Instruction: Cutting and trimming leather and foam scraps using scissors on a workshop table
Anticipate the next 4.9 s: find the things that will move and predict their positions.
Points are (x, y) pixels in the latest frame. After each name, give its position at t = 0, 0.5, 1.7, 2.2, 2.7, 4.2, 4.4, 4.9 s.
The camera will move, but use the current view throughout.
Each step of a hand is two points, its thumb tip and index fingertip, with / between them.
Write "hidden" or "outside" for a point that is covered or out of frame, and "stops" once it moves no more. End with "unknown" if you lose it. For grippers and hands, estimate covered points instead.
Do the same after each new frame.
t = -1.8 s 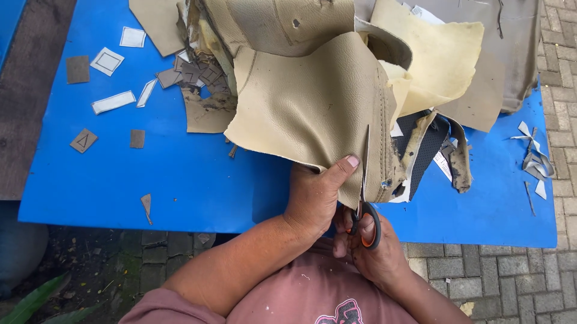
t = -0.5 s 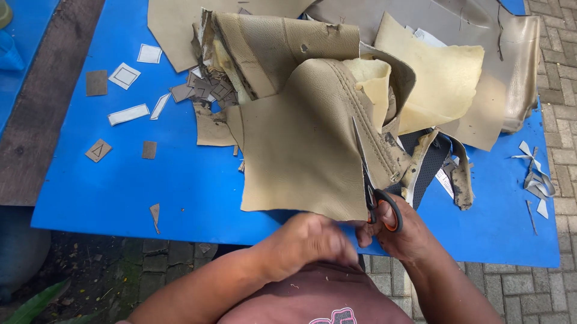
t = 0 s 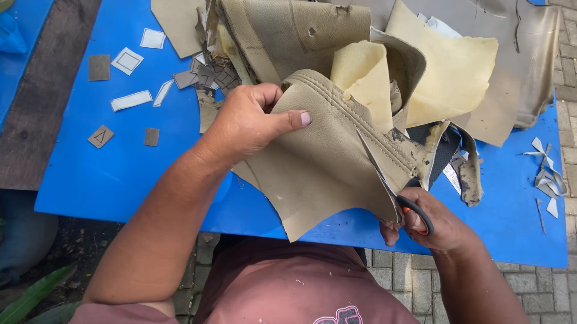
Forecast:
black and orange scissors: (395, 196) (403, 190) (377, 169) (375, 167) (375, 173) (364, 170) (362, 171) (377, 153)
worn beige leather cover with yellow foam: (338, 76) (345, 75) (332, 70) (334, 69) (331, 72) (329, 71) (330, 71) (331, 64)
beige leather panel with white backing: (316, 167) (331, 185) (319, 184) (320, 186) (321, 191) (334, 199) (335, 199) (331, 176)
left hand: (307, 118)/(274, 121) (315, 147)/(324, 130) (311, 146)/(319, 122) (314, 149)/(323, 126) (324, 144)/(327, 124) (331, 161)/(338, 136) (332, 165)/(339, 140) (307, 124)/(313, 118)
right hand: (407, 217)/(396, 229) (428, 208)/(416, 227) (399, 189)/(408, 190) (397, 188)/(409, 188) (391, 189)/(364, 160) (381, 195)/(375, 187) (378, 198)/(384, 196) (404, 176)/(364, 165)

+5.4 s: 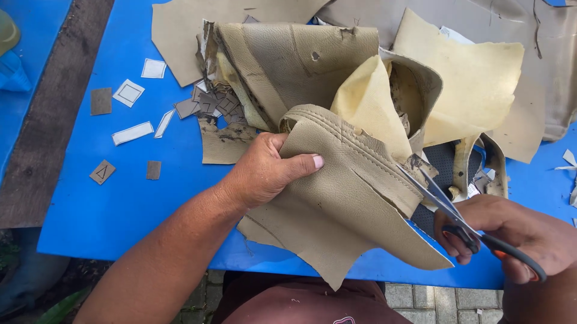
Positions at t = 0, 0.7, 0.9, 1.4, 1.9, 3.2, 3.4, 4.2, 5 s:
black and orange scissors: (462, 224) (434, 216) (399, 198) (382, 191) (380, 198) (382, 185) (379, 184) (377, 182) (386, 188)
beige leather panel with white backing: (338, 212) (342, 221) (344, 222) (336, 229) (338, 237) (343, 231) (341, 230) (347, 232) (346, 238)
left hand: (320, 160)/(326, 152) (325, 170)/(330, 161) (326, 170)/(327, 170) (336, 188)/(340, 159) (348, 202)/(352, 176) (330, 171)/(321, 182) (333, 172)/(303, 188) (328, 168)/(300, 190) (346, 186)/(352, 177)
right hand: (508, 263)/(469, 262) (459, 249)/(454, 248) (424, 230)/(442, 224) (412, 224)/(421, 206) (410, 232)/(411, 216) (402, 221)/(398, 208) (399, 218)/(394, 208) (395, 214)/(377, 207) (409, 223)/(411, 207)

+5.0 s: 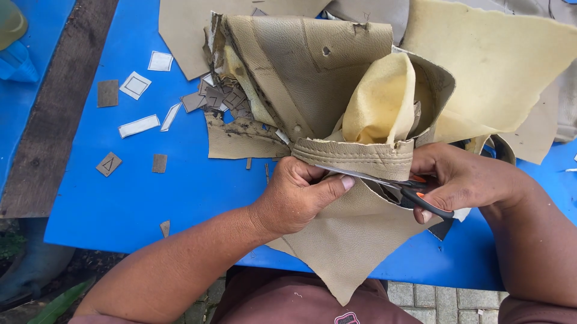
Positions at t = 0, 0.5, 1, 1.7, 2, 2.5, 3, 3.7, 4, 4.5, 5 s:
black and orange scissors: (393, 184) (384, 176) (384, 180) (392, 172) (399, 200) (408, 211) (389, 210) (378, 207) (394, 191) outside (513, 57)
worn beige leather cover with yellow foam: (343, 90) (343, 88) (342, 88) (346, 86) (342, 92) (348, 98) (345, 94) (345, 93) (344, 93) (293, 82) (252, 87)
beige leather panel with white backing: (352, 234) (348, 230) (348, 238) (340, 222) (335, 240) (361, 260) (361, 253) (368, 252) (355, 229) (514, 112) (466, 63)
left hand: (352, 181)/(359, 173) (334, 159)/(300, 180) (348, 175)/(353, 176) (336, 161)/(319, 165) (342, 202)/(317, 200) (353, 222)/(326, 209) (361, 211)/(359, 196) (358, 211)/(360, 194) (339, 161)/(330, 148) (132, 51)/(158, 54) (13, 66)/(30, 56)
right hand: (415, 221)/(418, 204) (405, 212)/(387, 200) (410, 218)/(412, 205) (429, 197)/(409, 202) (444, 250)/(422, 227) (471, 244)/(431, 238) (451, 245)/(410, 225) (423, 234)/(381, 220) (423, 238)/(388, 212) (559, 94)/outside (462, 76)/(513, 57)

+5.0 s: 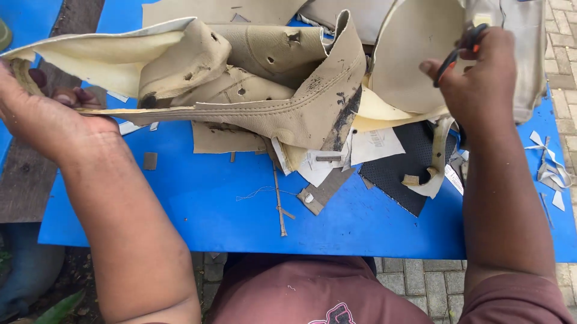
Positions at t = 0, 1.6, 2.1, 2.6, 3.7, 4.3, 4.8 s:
black and orange scissors: (464, 47) (422, 51) (300, 99) hidden (344, 38) (490, 9) (395, 69)
worn beige leather cover with yellow foam: (234, 86) hidden (206, 104) (222, 60) (257, 136) (332, 118) (298, 98)
beige leather panel with white backing: (424, 54) (419, 75) (428, 80) stops
right hand: (424, 66)/(464, 47) (412, 82)/(425, 71) (310, 124)/(317, 94) (511, 95)/(507, 47) (347, 81)/(357, 47) outside (425, 87)/(411, 67)

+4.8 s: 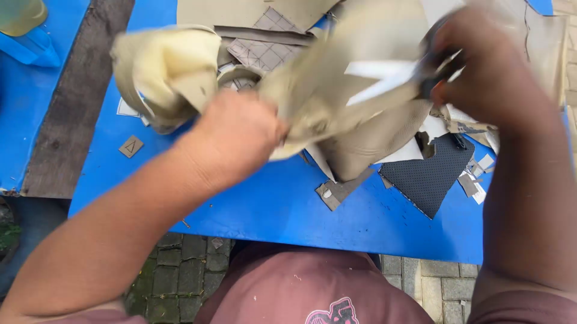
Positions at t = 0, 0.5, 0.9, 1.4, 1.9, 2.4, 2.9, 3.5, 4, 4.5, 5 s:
black and orange scissors: (419, 74) (444, 89) (439, 128) (375, 155) (378, 142) (389, 128) (385, 128) (379, 201) (398, 203) (400, 130) (349, 233)
worn beige leather cover with yellow foam: (325, 95) (320, 111) (317, 112) (326, 115) (310, 126) (318, 122) (309, 127) (325, 139) (320, 132) (303, 124) (306, 131)
left hand: (276, 128)/(272, 127) (302, 69)/(296, 60) (306, 101)/(299, 56) (304, 90)/(303, 83) (288, 159)/(287, 137) (338, 117)/(307, 103) (313, 175)/(276, 168) (315, 193)/(339, 126) (266, 79)/(282, 69) (283, 163)/(288, 144) (298, 169)/(300, 150)
right hand: (448, 94)/(436, 74) (433, 87)/(456, 80) (423, 151)/(428, 130) (369, 175)/(395, 155) (363, 165)/(388, 150) (373, 156)/(397, 146) (387, 155)/(392, 146) (351, 231)/(367, 194) (357, 205)/(380, 186) (395, 156)/(346, 154) (352, 266)/(349, 256)

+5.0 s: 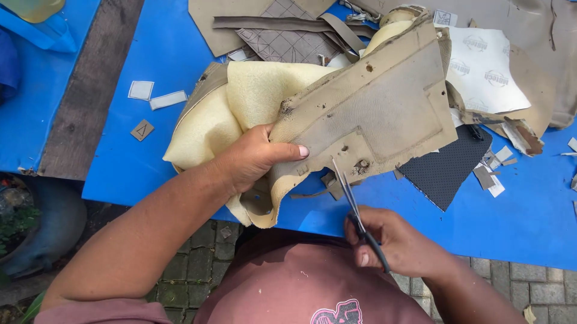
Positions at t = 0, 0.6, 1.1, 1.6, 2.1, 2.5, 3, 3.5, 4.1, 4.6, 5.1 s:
black and orange scissors: (357, 221) (402, 184) (424, 186) (414, 188) (423, 185) (408, 184) (357, 171) (343, 229) (321, 203) (321, 197) (321, 193)
worn beige leather cover with yellow foam: (316, 117) (332, 130) (330, 128) (330, 128) (340, 118) (338, 116) (308, 105) (302, 108) (309, 114) (309, 108) (308, 107)
left hand: (306, 155)/(309, 137) (328, 175)/(336, 161) (323, 149)/(324, 148) (324, 147)/(316, 165) (222, 39)/(225, 64) (245, 32)/outside (276, 165)/(267, 158) (285, 163)/(280, 124) (299, 172)/(285, 133) (296, 172)/(285, 128) (297, 167)/(280, 126)
right hand: (359, 253)/(356, 244) (351, 205)/(366, 191) (367, 209)/(383, 191) (362, 212)/(378, 193) (372, 210)/(386, 192) (355, 209)/(370, 191) (326, 195)/(335, 178) (348, 259)/(347, 259) (326, 235)/(327, 238) (325, 226)/(333, 232) (324, 223)/(330, 228)

